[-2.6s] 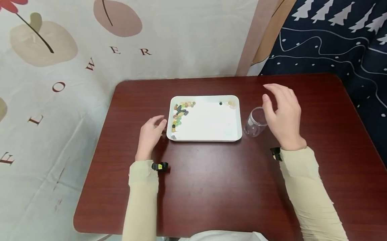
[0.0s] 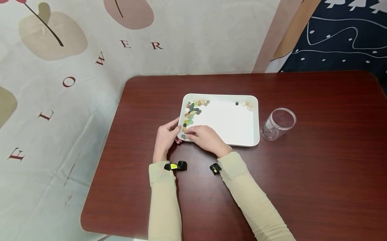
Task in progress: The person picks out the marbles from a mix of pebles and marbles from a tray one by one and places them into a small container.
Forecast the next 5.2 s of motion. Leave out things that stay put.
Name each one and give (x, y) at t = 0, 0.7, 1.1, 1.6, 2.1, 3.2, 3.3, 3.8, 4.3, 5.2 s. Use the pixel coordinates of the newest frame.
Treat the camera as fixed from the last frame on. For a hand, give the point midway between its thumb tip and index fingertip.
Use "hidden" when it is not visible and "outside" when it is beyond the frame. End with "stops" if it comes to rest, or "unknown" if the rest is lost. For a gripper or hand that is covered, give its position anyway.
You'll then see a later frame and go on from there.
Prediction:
clear glass marble: hidden (186, 134) (186, 135) (187, 135) (194, 124) (244, 113) (251, 111) (273, 109) (289, 108) (287, 110)
right hand: (180, 135) (178, 138) (180, 138) (181, 136) (189, 125) (238, 114) (245, 112) (268, 108) (282, 107) (280, 109)

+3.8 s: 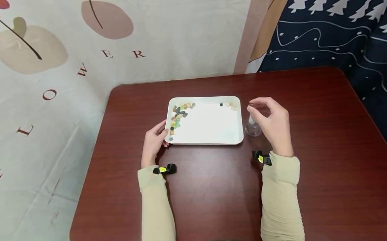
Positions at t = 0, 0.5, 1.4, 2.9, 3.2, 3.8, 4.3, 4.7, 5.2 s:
clear glass marble: (250, 105) (264, 103) (263, 106) hidden hidden hidden hidden hidden hidden
right hand: (246, 105) (259, 103) (258, 106) (255, 105) (255, 105) (259, 99) (262, 95) (248, 96) (214, 105)

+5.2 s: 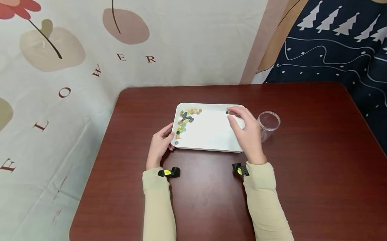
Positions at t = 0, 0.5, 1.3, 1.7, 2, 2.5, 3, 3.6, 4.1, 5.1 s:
right hand: (224, 112) (207, 116) (192, 120) (185, 121) (180, 124) (179, 128) (178, 130) (179, 132) stops

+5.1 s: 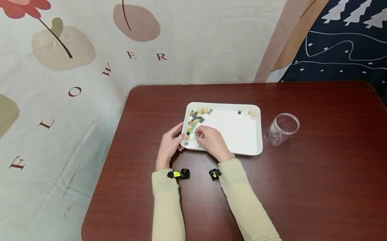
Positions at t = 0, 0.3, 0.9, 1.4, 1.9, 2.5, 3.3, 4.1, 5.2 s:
green glass marble: (197, 135) (198, 131) (204, 132) (213, 131) (226, 125) (237, 120) (258, 116) (283, 113) (294, 114)
right hand: (191, 135) (192, 132) (197, 132) (205, 132) (218, 125) (228, 120) (250, 115) (275, 111) (286, 112)

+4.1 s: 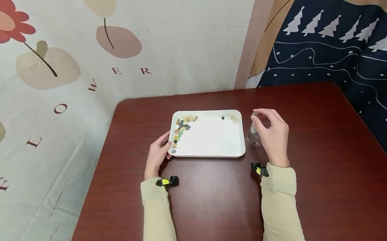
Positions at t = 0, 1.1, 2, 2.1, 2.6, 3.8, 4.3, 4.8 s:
green glass marble: (255, 114) (265, 115) (263, 116) (263, 116) (261, 118) hidden hidden hidden
right hand: (249, 113) (259, 113) (257, 115) (257, 115) (254, 117) (254, 117) (255, 116) (259, 113)

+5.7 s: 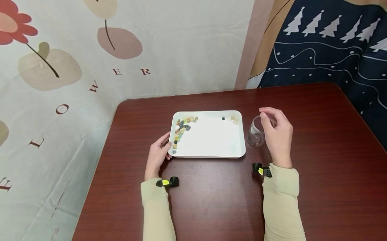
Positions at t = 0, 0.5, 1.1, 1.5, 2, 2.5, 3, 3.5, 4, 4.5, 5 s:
right hand: (257, 111) (250, 111) (230, 116) (217, 121) (207, 126) (194, 134) (188, 135) (183, 136) (178, 137) (174, 138) (173, 140)

